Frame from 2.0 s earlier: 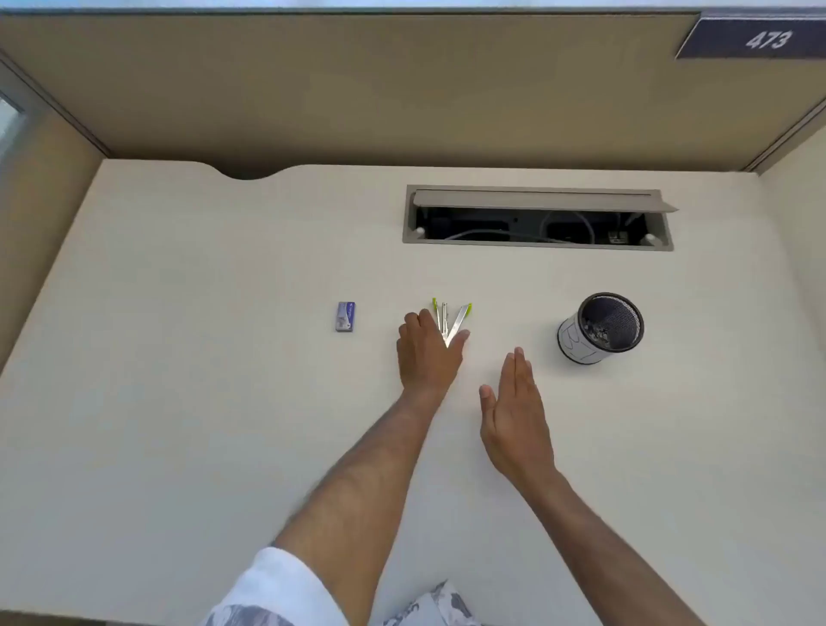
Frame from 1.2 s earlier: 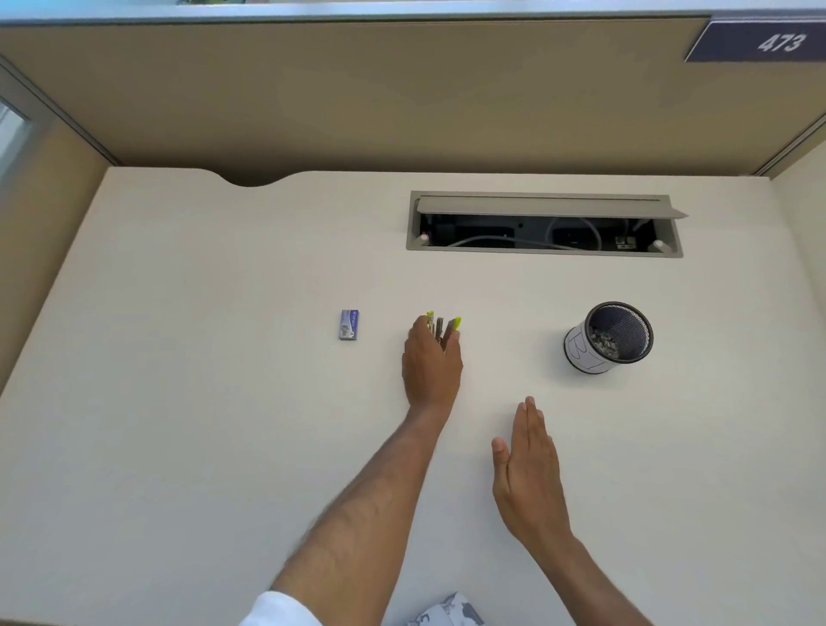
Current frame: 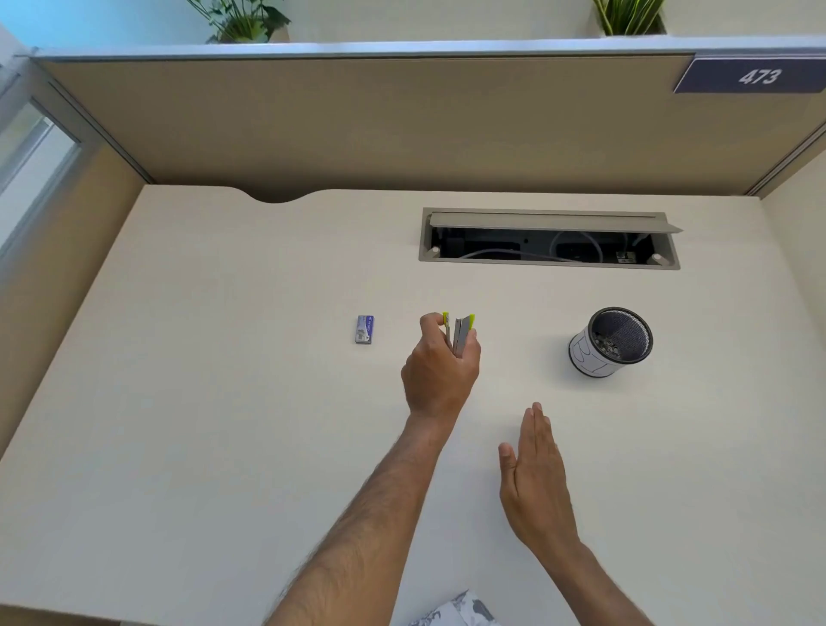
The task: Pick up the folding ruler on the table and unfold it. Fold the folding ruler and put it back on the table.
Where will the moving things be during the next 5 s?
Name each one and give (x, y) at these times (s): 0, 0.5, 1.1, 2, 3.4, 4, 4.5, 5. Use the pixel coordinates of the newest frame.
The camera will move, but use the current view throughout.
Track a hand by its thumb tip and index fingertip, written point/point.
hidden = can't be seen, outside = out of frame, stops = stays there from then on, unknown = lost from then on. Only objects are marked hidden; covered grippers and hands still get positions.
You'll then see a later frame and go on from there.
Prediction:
silver stapler with green tips: (460, 336) (461, 338) (453, 418) (493, 461) (484, 532) (490, 477) (484, 507) (467, 516)
left hand: (468, 329)/(441, 323) (470, 334)/(448, 327) (440, 396)/(444, 360) (470, 447)/(460, 440) (482, 465)/(481, 462) (490, 490)/(483, 484) (487, 484)/(488, 484) (470, 485)/(473, 483)
right hand: (509, 445)/(532, 409) (509, 436)/(530, 404) (470, 404)/(461, 398) (522, 396)/(502, 415) (490, 409)/(446, 413) (498, 397)/(461, 398) (495, 404)/(455, 404) (479, 464)/(472, 444)

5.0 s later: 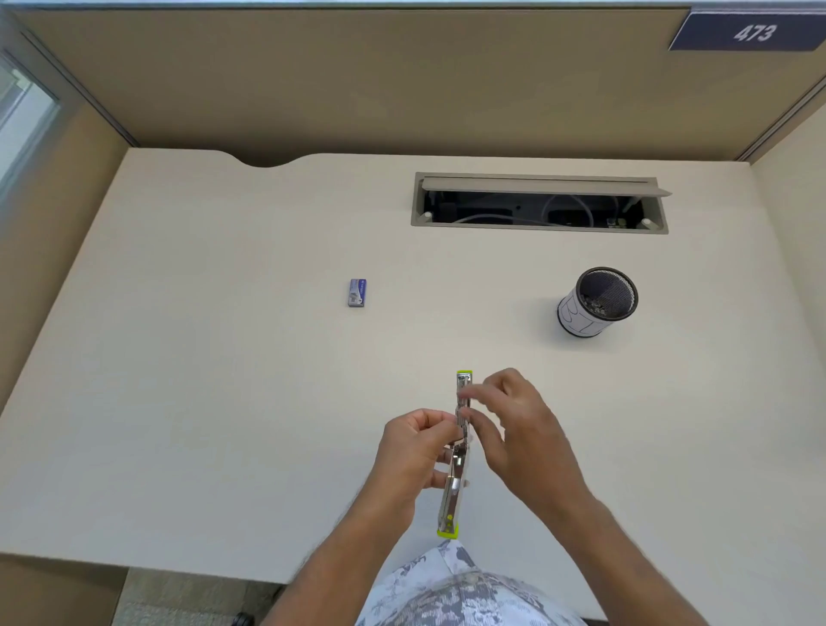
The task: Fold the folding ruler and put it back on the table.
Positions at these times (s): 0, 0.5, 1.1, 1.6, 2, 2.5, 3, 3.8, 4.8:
silver stapler with green tips: (457, 457) (456, 456) (458, 454) (449, 439) (423, 339) (438, 327) (437, 332) (436, 341) (432, 341)
left hand: (459, 429)/(462, 428) (454, 421)/(455, 410) (457, 425)/(457, 411) (447, 419)/(446, 403) (427, 338)/(419, 329) (433, 330)/(430, 327) (434, 349)/(437, 334) (444, 359)/(432, 314) (377, 314)/(351, 309)
right hand: (468, 409)/(462, 391) (456, 404)/(456, 402) (468, 395)/(471, 391) (617, 290)/(615, 288) (546, 323)/(546, 312) (450, 348)/(442, 343) (450, 328)/(441, 326) (454, 361)/(431, 354) (467, 362)/(457, 346)

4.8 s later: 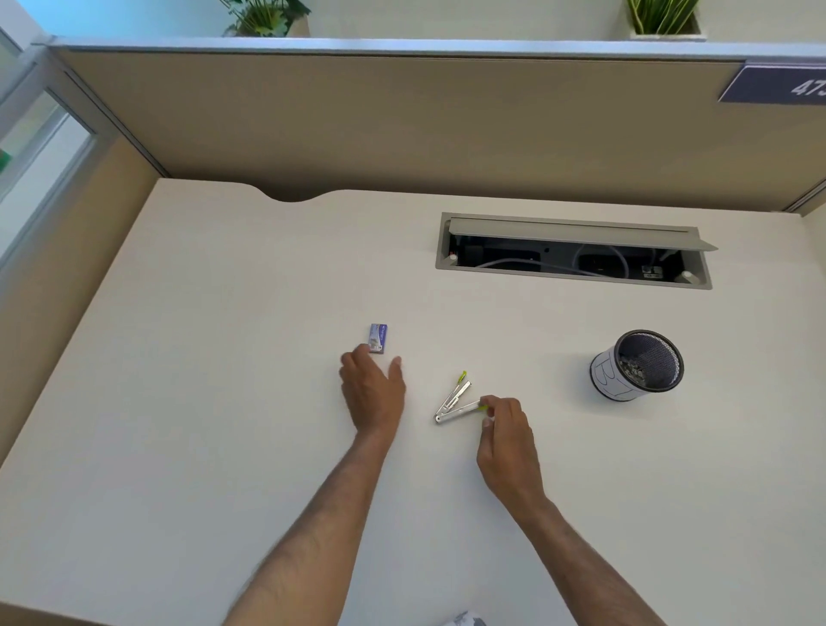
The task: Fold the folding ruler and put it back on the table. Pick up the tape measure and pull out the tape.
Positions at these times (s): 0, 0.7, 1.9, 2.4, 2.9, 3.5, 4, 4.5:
silver stapler with green tips: (456, 403) (437, 413) stops
small blue and white staple box: (377, 338) (386, 367) (384, 435) (379, 431) (380, 429) stops
left hand: (396, 363)/(370, 356) (379, 386)/(372, 368) (365, 442)/(365, 447) (361, 440)/(360, 442) (364, 438)/(365, 440) stops
right hand: (492, 424)/(481, 405) (432, 408)/(433, 374) (425, 431)/(413, 410) (413, 428)/(415, 429) (423, 425)/(423, 434) (416, 433)/(416, 422) (443, 423)/(443, 424) (443, 425)/(426, 408)

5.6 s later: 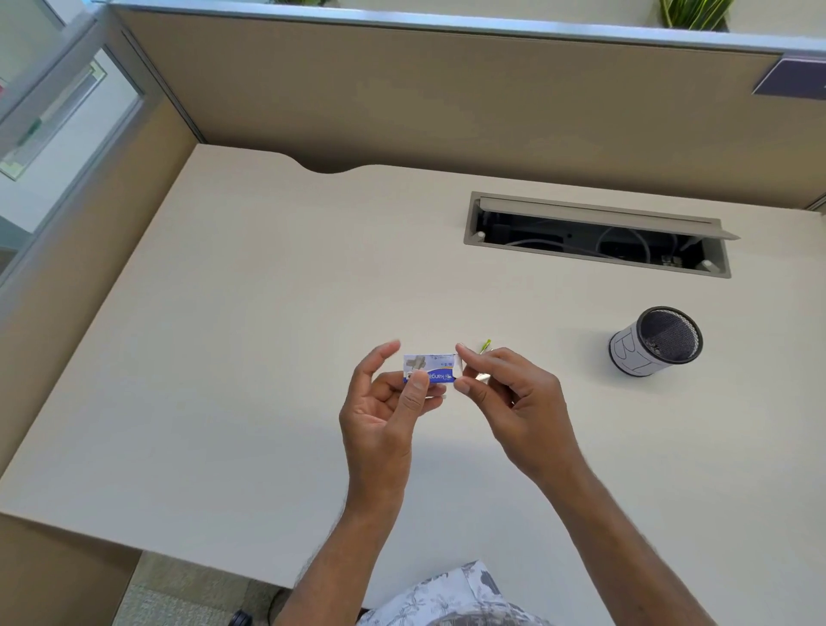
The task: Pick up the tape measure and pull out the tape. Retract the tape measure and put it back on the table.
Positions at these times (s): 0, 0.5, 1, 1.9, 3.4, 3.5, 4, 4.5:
silver stapler with green tips: (484, 355) (484, 355) (484, 355) (484, 355) (484, 355) (484, 355) (500, 361) (511, 431)
small blue and white staple box: (430, 368) (434, 365) (437, 368) (441, 368) (391, 303) stops
left hand: (419, 375)/(400, 346) (415, 372)/(409, 348) (421, 375)/(413, 349) (433, 379)/(417, 351) (409, 328)/(389, 317) (445, 347)/(438, 335) (483, 384)/(489, 377) (495, 433)/(491, 424)
right hand: (463, 380)/(460, 346) (467, 365)/(463, 348) (466, 375)/(463, 348) (477, 370)/(462, 342) (512, 431)/(496, 420) (512, 425)/(495, 419) (536, 416)/(517, 416) (507, 389)/(508, 420)

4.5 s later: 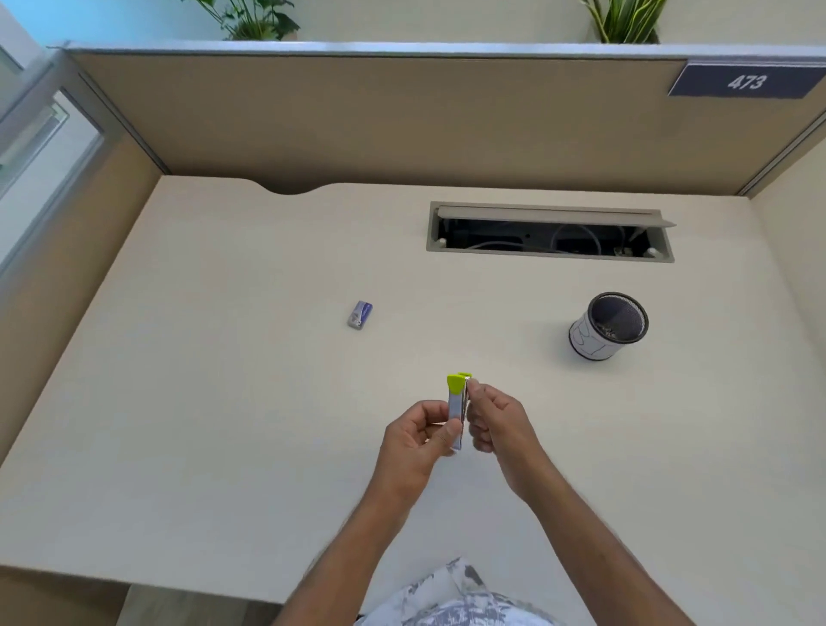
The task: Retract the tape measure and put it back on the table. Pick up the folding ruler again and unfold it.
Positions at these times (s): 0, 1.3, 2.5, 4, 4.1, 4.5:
silver stapler with green tips: (458, 410) (466, 465) (458, 491) (471, 465) (473, 458) (482, 457)
left hand: (458, 421)/(456, 415) (462, 409)/(467, 377) (448, 417)/(444, 412) (458, 414)/(457, 420) (463, 416)/(460, 422) (454, 407)/(465, 409)
right hand: (468, 380)/(470, 409) (467, 365)/(453, 409) (445, 371)/(437, 420) (464, 361)/(466, 413) (468, 357)/(469, 405) (483, 351)/(474, 397)

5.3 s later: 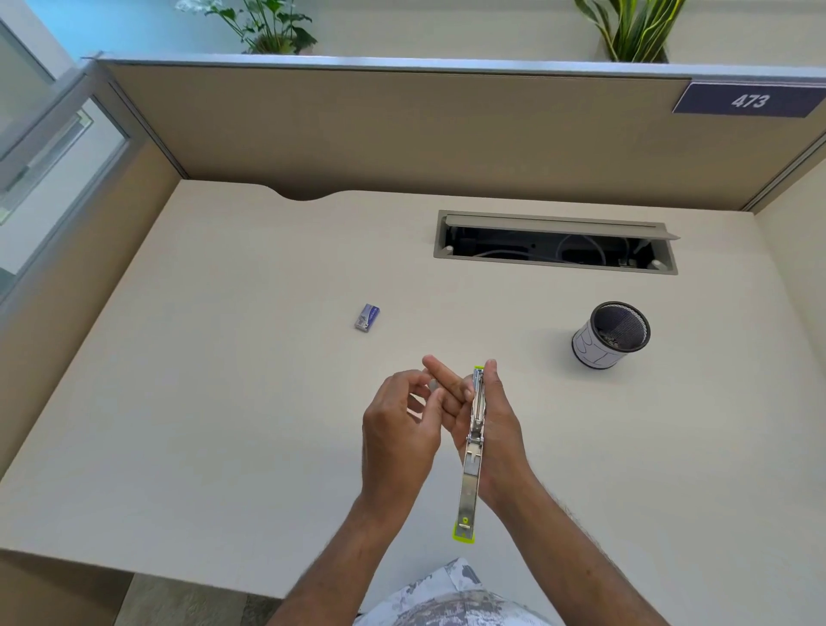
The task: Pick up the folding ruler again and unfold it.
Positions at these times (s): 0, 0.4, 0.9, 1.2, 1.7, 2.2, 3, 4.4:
silver stapler with green tips: (472, 453) (471, 451) (466, 456) (466, 456) (469, 390) (464, 391) (462, 388) (448, 483)
left hand: (435, 392)/(431, 385) (430, 395)/(440, 383) (428, 400)/(430, 387) (429, 399)/(427, 390) (460, 403)/(464, 404) (453, 406)/(458, 418) (453, 406)/(462, 399) (440, 404)/(420, 342)
right hand: (489, 358)/(470, 398) (490, 357)/(470, 394) (481, 362)/(462, 400) (481, 362)/(462, 403) (478, 365)/(424, 392) (475, 368)/(415, 380) (473, 366)/(415, 379) (448, 390)/(412, 413)

